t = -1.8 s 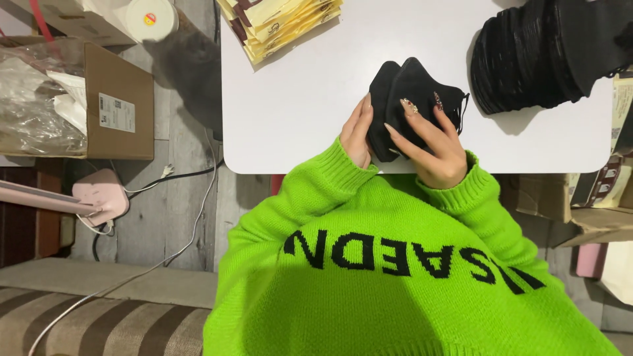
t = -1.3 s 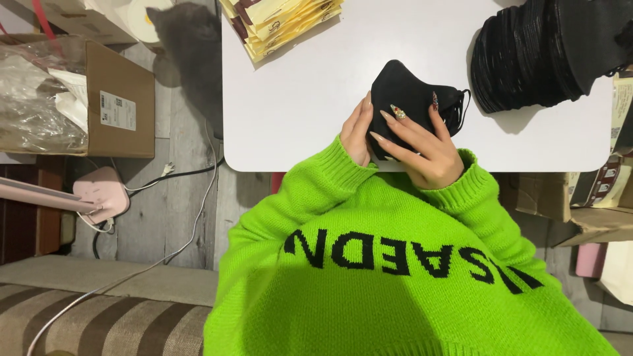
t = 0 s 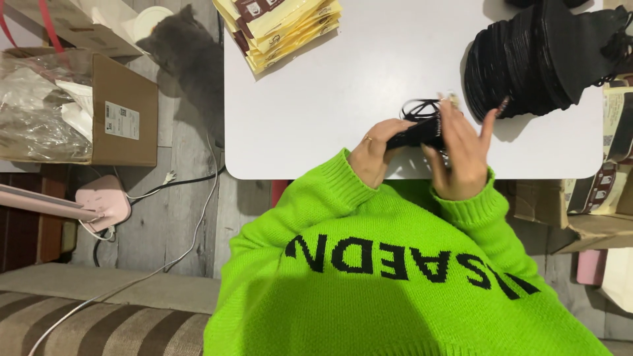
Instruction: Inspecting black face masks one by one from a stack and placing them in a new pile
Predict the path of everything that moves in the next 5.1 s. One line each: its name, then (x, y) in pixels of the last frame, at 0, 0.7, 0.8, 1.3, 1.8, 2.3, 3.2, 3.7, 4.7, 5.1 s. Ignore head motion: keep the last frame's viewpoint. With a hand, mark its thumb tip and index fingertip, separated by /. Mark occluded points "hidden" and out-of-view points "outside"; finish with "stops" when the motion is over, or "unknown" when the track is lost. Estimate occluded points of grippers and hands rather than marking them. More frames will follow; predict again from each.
small stack of black face masks: (417, 133) (412, 121) (413, 121) (412, 121) (390, 119) (405, 118) (426, 127) (421, 129) (415, 128) (416, 127)
black face mask: (582, 47) (582, 50) (583, 50) (588, 45) (425, 110) (416, 114) hidden hidden hidden hidden
left hand: (406, 148)/(408, 125) (388, 118)/(389, 108) (388, 118)/(389, 107) (382, 114)/(389, 105) (374, 117)/(376, 99) (374, 120)/(377, 101) (413, 152)/(423, 127) (408, 141)/(407, 117) (392, 128)/(391, 110) (392, 129)/(392, 110)
right hand: (421, 139)/(440, 110) (553, 85)/(582, 63) (551, 89)/(577, 74) (586, 87)/(601, 83) (405, 146)/(393, 148) (407, 158)/(388, 154) (431, 145)/(486, 112) (427, 136)/(449, 106) (548, 96)/(585, 75) (578, 94)/(601, 78)

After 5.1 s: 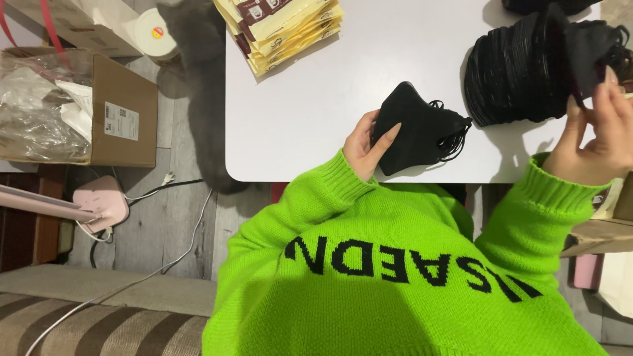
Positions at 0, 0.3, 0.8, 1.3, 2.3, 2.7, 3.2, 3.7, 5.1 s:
small stack of black face masks: (417, 129) (417, 127) (394, 127) (407, 117) (414, 117) (424, 127) (425, 130) (416, 126) (415, 124)
black face mask: (590, 51) (590, 57) (427, 105) (421, 111) (414, 117) hidden hidden hidden hidden
left hand: (394, 130)/(394, 111) (393, 128)/(393, 109) (392, 120)/(390, 98) (371, 118)/(376, 101) (389, 127)/(389, 103) (414, 152)/(419, 125) (410, 146)/(406, 120) (396, 128)/(391, 119) (395, 129)/(394, 112)
right hand: (578, 97)/(601, 82) (601, 104)/(607, 104) (411, 138)/(402, 142) (390, 157)/(383, 149) (386, 180)/(385, 158) (429, 141)/(461, 105) (424, 138)/(450, 104) (555, 102)/(611, 75) (563, 98)/(588, 89)

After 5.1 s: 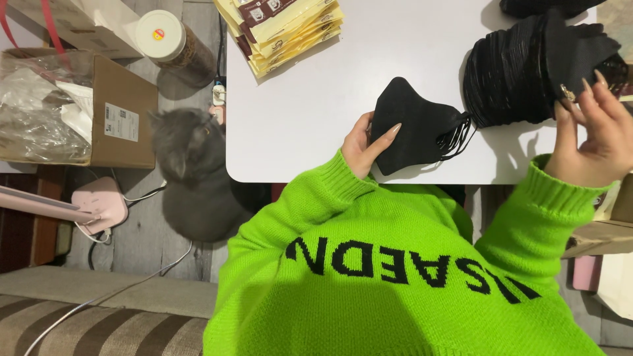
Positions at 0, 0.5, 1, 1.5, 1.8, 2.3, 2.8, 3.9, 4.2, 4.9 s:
small stack of black face masks: (413, 126) (415, 126) (396, 116) (394, 121) (412, 119) (411, 119) (413, 121) (413, 128) stops
black face mask: (580, 57) (583, 53) (438, 106) (424, 117) (416, 119) (413, 119) hidden hidden hidden hidden
left hand: (394, 130)/(393, 113) (394, 129)/(393, 114) (397, 131)/(389, 103) (373, 124)/(375, 107) (377, 126)/(381, 107) (372, 122)/(379, 105) (389, 142)/(388, 117) (388, 129)/(388, 111) stops
right hand: (559, 100)/(584, 91) (582, 87)/(589, 83) (414, 150)/(400, 148) (408, 157)/(392, 153) (403, 170)/(385, 164) (395, 168)/(377, 160) (418, 153)/(445, 131) (567, 107)/(630, 86) (559, 106)/(599, 83) (540, 106)/(563, 88)

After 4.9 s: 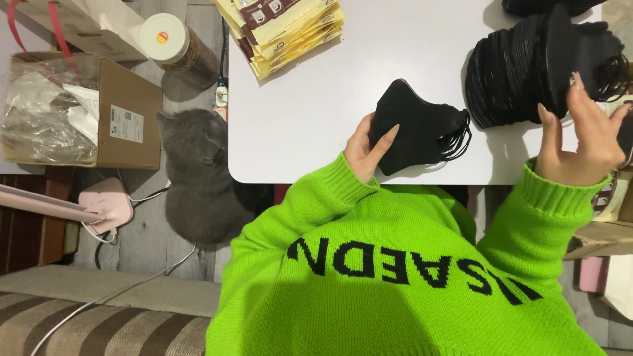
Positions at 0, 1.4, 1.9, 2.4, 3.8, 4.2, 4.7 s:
small stack of black face masks: (415, 127) (393, 123) (394, 122) (408, 121) (412, 127) stops
black face mask: (580, 57) (430, 117) (416, 118) (412, 119) hidden hidden hidden
left hand: (393, 130)/(394, 112) (379, 122)/(379, 105) (376, 125)/(375, 107) (382, 124)/(383, 103) (387, 123)/(393, 111) stops
right hand: (544, 104)/(568, 86) (417, 149)/(409, 158) (406, 150)/(394, 152) (405, 159)/(385, 157) (508, 102)/(502, 103) (533, 99)/(566, 78) (544, 98)/(565, 87)

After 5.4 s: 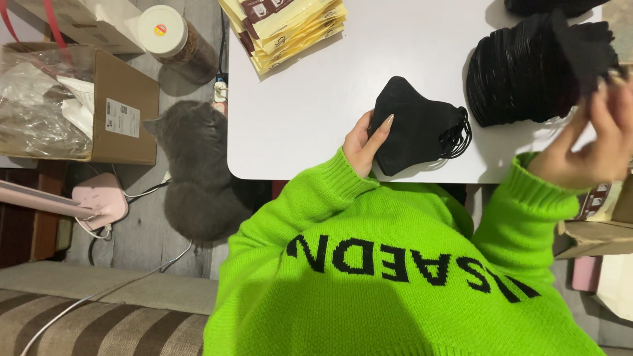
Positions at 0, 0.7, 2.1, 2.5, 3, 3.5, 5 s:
small stack of black face masks: (413, 125) (388, 120) (409, 119) (412, 125) (412, 125) (414, 125) (409, 121)
black face mask: (586, 53) (422, 115) (409, 119) hidden hidden hidden hidden
black face mask: hidden (574, 61) (574, 61) (574, 61) (576, 62) (584, 64) (414, 117)
left hand: (388, 121)/(394, 108) (387, 116)/(385, 92) (389, 124)/(385, 99) (384, 120)/(389, 102) (385, 120)/(390, 103) (385, 120)/(390, 104) (374, 122)/(378, 100)
right hand: (585, 100)/(595, 95) (407, 155)/(408, 149) (407, 171)/(406, 153) (533, 89)/(591, 64) (546, 94)/(578, 74) (579, 93)/(594, 70) (390, 167)/(386, 143)

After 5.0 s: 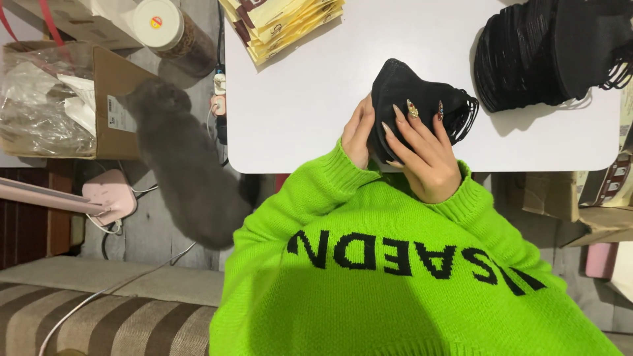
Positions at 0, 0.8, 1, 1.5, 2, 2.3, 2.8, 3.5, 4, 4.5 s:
black face mask: (590, 42) (590, 42) (590, 42) (590, 42) (592, 41) (596, 39) (599, 44) (422, 109) (416, 111) (413, 110)
right hand: (391, 160)/(386, 135) (383, 174)/(383, 136) (397, 165)/(399, 136) (553, 81)/(600, 49) (566, 82)/(587, 59) (586, 82)/(604, 62) (628, 90)/outside (406, 153)/(395, 145) (402, 157)/(388, 148) (398, 164)/(385, 149)

